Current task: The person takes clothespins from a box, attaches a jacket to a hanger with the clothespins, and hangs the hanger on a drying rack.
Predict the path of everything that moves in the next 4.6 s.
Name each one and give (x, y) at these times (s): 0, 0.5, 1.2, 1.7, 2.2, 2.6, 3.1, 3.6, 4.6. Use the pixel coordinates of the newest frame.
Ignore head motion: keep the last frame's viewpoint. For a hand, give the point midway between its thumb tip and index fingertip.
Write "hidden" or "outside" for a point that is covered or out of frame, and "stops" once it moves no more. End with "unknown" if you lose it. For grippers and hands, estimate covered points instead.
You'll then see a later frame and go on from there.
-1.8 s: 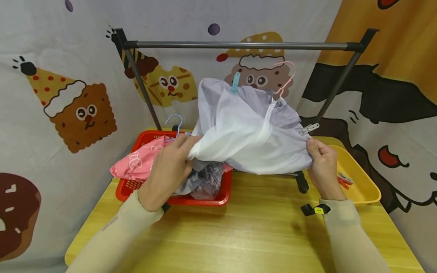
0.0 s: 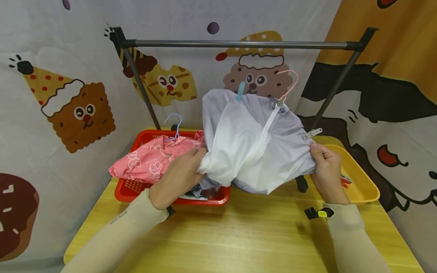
lavender-white jacket pinned to pink hanger: (257, 142) (257, 137) (267, 142) (265, 146) (265, 144) (267, 141) (278, 128) (290, 127) (286, 137)
left hand: (209, 164) (209, 145) (222, 164) (213, 172) (212, 166) (220, 148) (243, 128) (262, 135) (233, 175)
right hand: (310, 145) (312, 147) (321, 147) (322, 148) (322, 149) (325, 147) (333, 144) (343, 142) (344, 143)

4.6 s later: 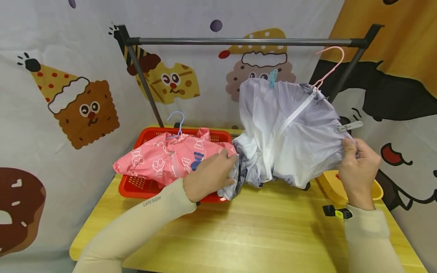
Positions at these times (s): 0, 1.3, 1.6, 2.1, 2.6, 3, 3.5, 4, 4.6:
left hand: (236, 172) (239, 155) (248, 150) (255, 156) (242, 152) (216, 133) (178, 107) (154, 99) (154, 94)

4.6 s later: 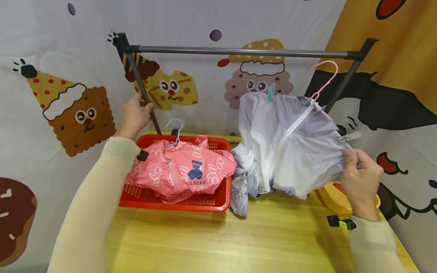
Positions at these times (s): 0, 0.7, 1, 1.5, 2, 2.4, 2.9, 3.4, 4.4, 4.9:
lavender-white jacket pinned to pink hanger: (287, 146) (288, 146) (288, 146) (288, 140) (286, 131) (280, 135) (278, 139) stops
right hand: (349, 151) (348, 152) (350, 152) (355, 146) (352, 132) (339, 129) (331, 135) (331, 137) (342, 137) (347, 138)

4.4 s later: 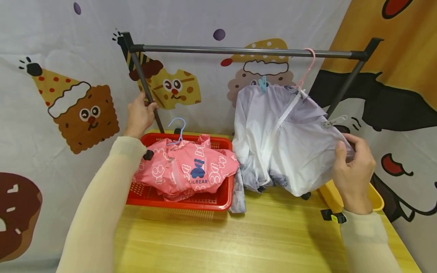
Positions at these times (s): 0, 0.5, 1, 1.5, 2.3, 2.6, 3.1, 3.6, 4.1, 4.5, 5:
left hand: (155, 100) (154, 100) (154, 100) (154, 100) (155, 118) (156, 123) (158, 133) (156, 141) (149, 151) (147, 156) (149, 158)
right hand: (345, 138) (350, 139) (351, 143) (360, 140) (342, 145) (327, 149) (307, 152) (291, 157) (278, 162) (272, 164) (264, 165)

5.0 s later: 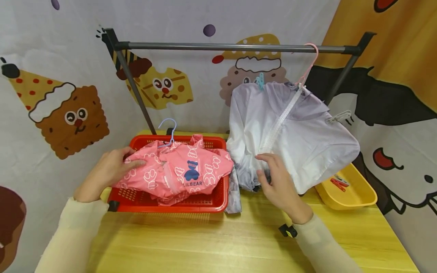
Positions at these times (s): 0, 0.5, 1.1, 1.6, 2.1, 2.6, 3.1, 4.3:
pink patterned jacket on blue hanger: (174, 169) (174, 169) (174, 167) (172, 165) (172, 163) (175, 160) (179, 162) (179, 161)
left hand: (140, 161) (140, 160) (138, 151) (136, 144) (134, 139) (135, 130) (148, 129) (147, 125)
right hand: (259, 164) (248, 163) (236, 161) (230, 157) (226, 155) (228, 149) stops

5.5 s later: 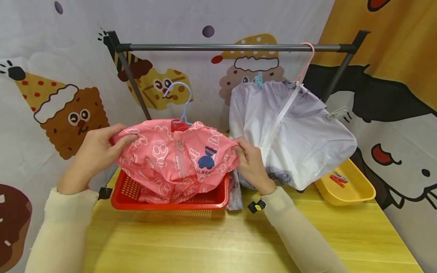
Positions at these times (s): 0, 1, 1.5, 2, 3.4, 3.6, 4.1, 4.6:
left hand: (135, 138) (128, 135) (127, 133) (127, 134) stops
right hand: (231, 146) (236, 149) (245, 152) (267, 159) (354, 166) (352, 164) (342, 171) (338, 182)

